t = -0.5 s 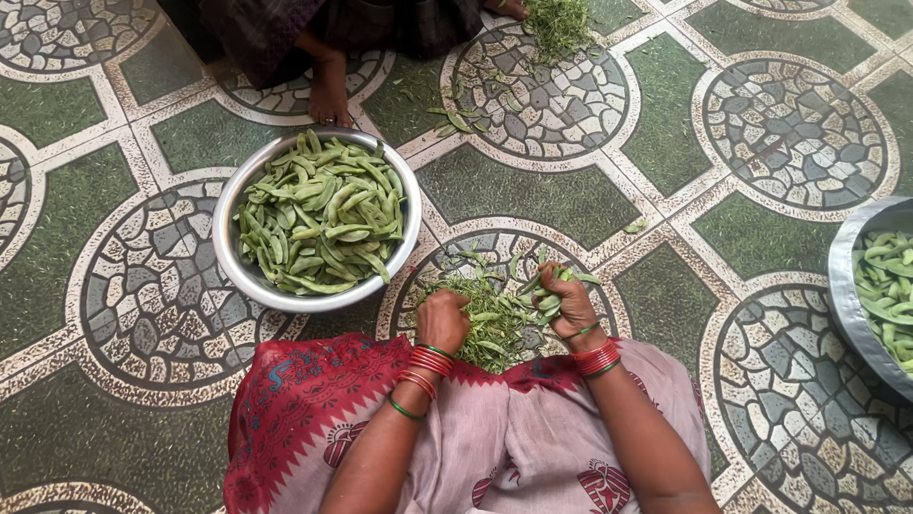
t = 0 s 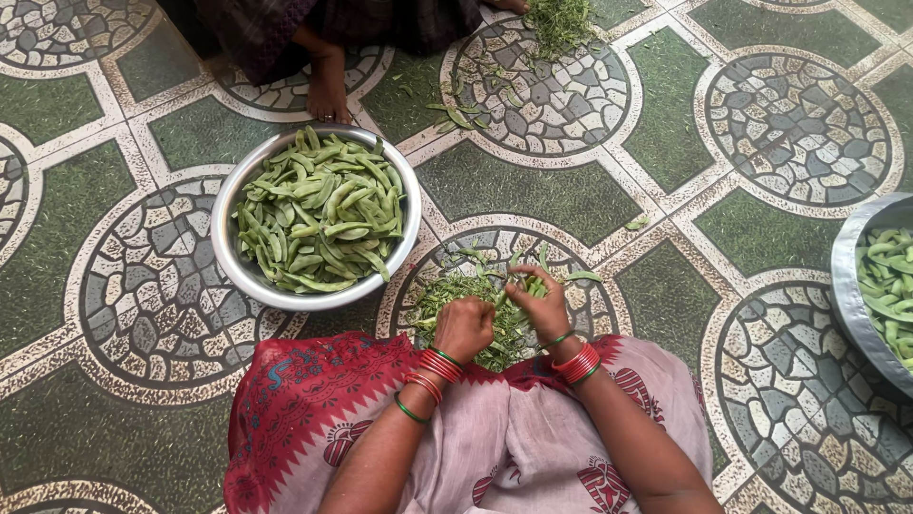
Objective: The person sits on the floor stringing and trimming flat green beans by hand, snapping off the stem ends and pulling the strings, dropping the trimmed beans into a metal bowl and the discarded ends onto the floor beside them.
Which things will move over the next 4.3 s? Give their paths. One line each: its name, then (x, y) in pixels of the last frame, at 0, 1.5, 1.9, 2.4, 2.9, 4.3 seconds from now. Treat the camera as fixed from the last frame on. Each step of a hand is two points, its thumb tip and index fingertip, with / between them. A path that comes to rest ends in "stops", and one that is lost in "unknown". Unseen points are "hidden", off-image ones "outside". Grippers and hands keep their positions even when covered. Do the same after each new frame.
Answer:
handful of flat green beans: (531, 288) hidden (507, 322) (495, 327) (536, 313) (502, 318)
left hand: (488, 316)/(490, 315) (460, 321)/(449, 319) (487, 331)/(484, 325) (481, 337)/(476, 334) (475, 311)/(475, 306) (478, 317)/(484, 310)
right hand: (506, 288)/(511, 269) (491, 346)/(492, 325) (493, 342)/(494, 333) (492, 335)/(488, 325) (523, 291)/(524, 286) (493, 316)/(485, 309)

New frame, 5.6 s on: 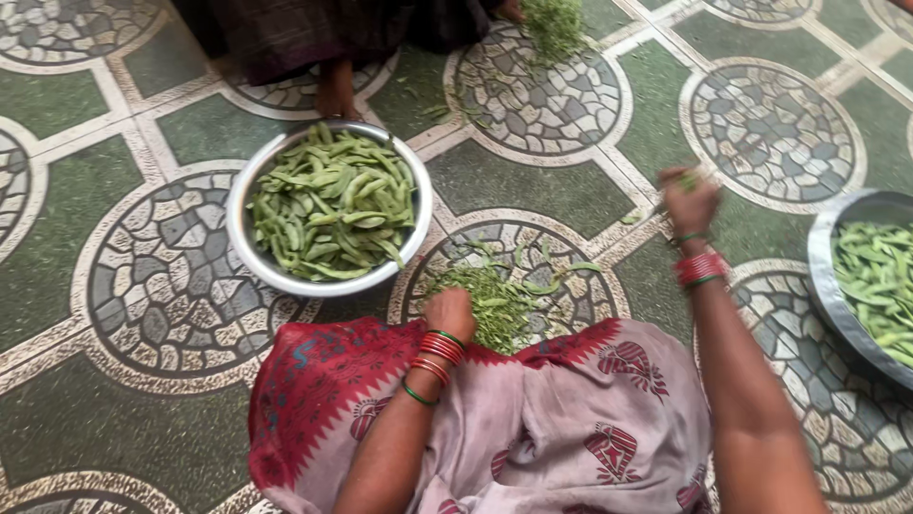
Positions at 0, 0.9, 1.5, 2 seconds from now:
left hand: (460, 309)/(461, 308) (467, 313)/(465, 294) (454, 329)/(439, 320) (459, 335)/(443, 326)
right hand: (672, 151)/(674, 176) (286, 237)/(248, 186) (479, 120)/(475, 65) (528, 283)/(528, 270)

